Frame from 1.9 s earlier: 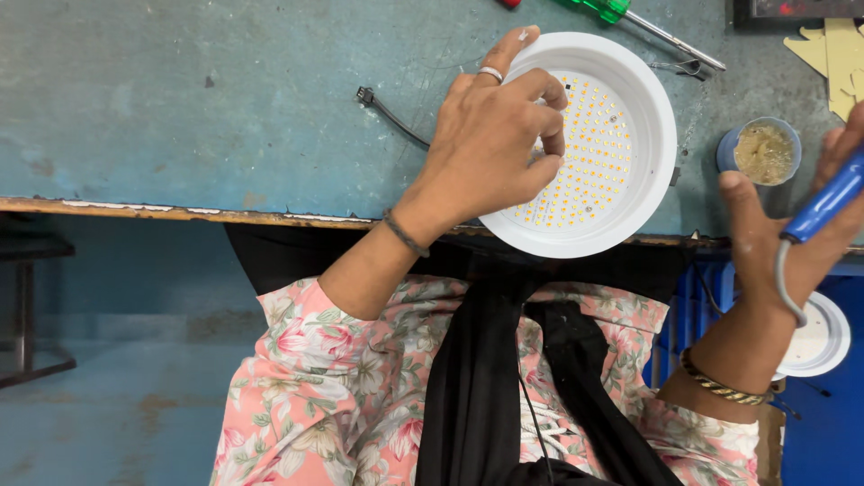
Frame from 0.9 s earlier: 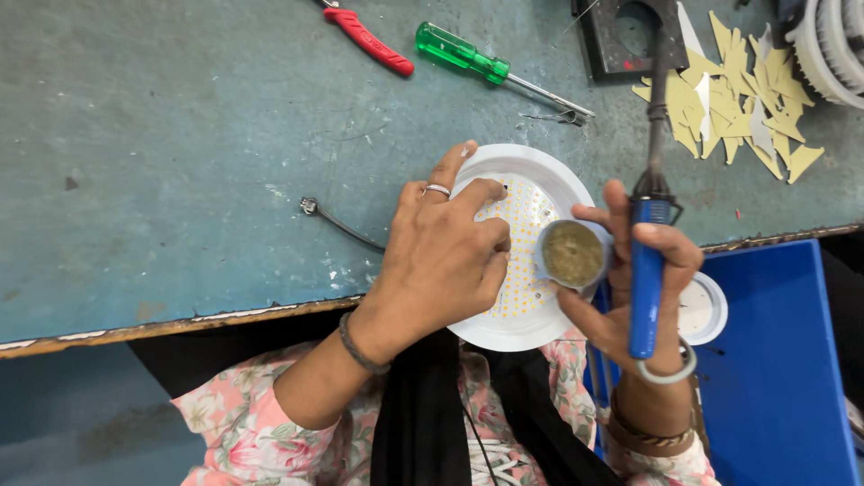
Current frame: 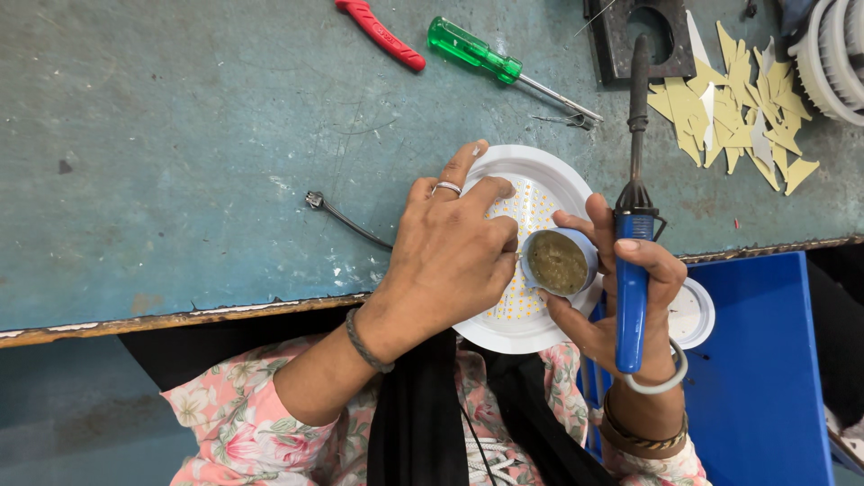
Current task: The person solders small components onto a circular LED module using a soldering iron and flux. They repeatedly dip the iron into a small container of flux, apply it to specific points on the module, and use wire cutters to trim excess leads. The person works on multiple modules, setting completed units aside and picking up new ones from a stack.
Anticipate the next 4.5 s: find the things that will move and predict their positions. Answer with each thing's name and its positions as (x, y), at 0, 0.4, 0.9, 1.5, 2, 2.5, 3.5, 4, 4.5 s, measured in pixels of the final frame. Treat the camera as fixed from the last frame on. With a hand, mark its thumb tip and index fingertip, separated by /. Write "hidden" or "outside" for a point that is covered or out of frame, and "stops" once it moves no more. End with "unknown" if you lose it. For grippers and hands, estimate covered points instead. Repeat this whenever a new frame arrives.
small blue flux container: (559, 262) (560, 263) (664, 241) (654, 218) stops
blue-handled soldering iron: (635, 231) (634, 230) (781, 231) (749, 217) (729, 286) (680, 312) (697, 298) (684, 296) (708, 303)
left hand: (504, 251)/(502, 242) (506, 250)/(502, 242) (503, 250)/(500, 242) (503, 249)/(494, 249) (504, 251)/(494, 249) (503, 253)/(493, 252) (505, 255)/(494, 254) (502, 256)/(496, 248) (506, 268)/(501, 261)
right hand: (542, 296)/(618, 251) (544, 295)/(620, 249) (628, 275)/(757, 251) (634, 238)/(739, 220) (740, 313)/(764, 278) (695, 306)/(746, 295) (696, 287)/(705, 285) (699, 289)/(735, 278) (737, 314)/(715, 311)

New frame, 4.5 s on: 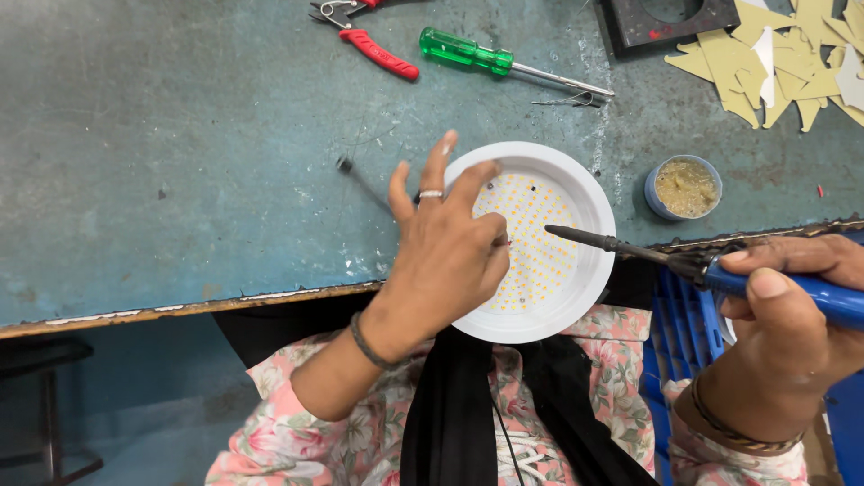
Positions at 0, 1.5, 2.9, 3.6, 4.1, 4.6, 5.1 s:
round white LED module: (516, 242) (517, 245) (516, 244) (510, 242) (484, 214) (490, 242) (487, 236)
blue-handled soldering iron: (736, 279) (655, 286) (734, 269) (649, 223) (591, 91) (615, 195) (583, 141)
left hand: (497, 251)/(491, 244) (496, 252)/(491, 249) (497, 253)/(491, 250) (470, 244)/(477, 206) (448, 229)/(472, 222) (469, 256)/(476, 248) (465, 234)/(471, 216)
right hand: (769, 289)/(749, 289) (650, 268)/(656, 260) (765, 269)/(759, 269) (580, 273)/(633, 240) (551, 171)/(585, 102) (554, 254)/(602, 204) (552, 215)/(575, 154)

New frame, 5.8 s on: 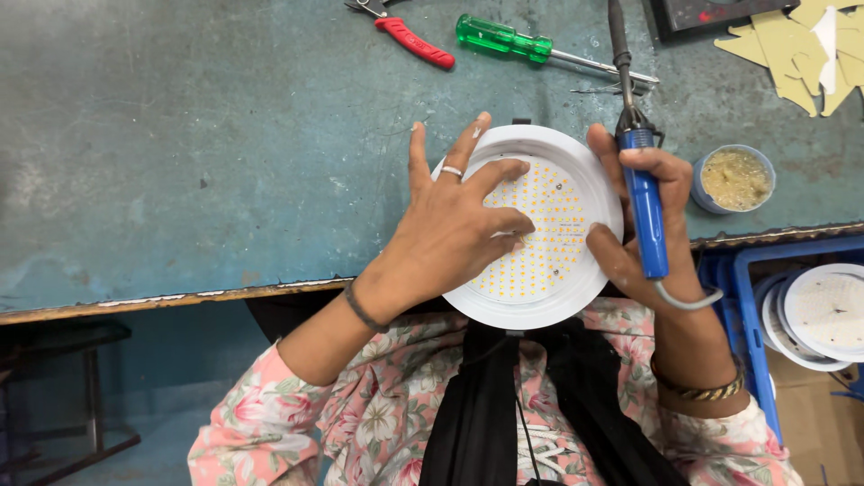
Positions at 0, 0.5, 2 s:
blue-handled soldering iron: (637, 151) (630, 140) (627, 211)
left hand: (513, 248)/(523, 238) (518, 223)/(525, 214) (506, 227)/(505, 218)
right hand: (590, 228)/(628, 167) (591, 216)/(619, 151) (576, 258)/(612, 217)

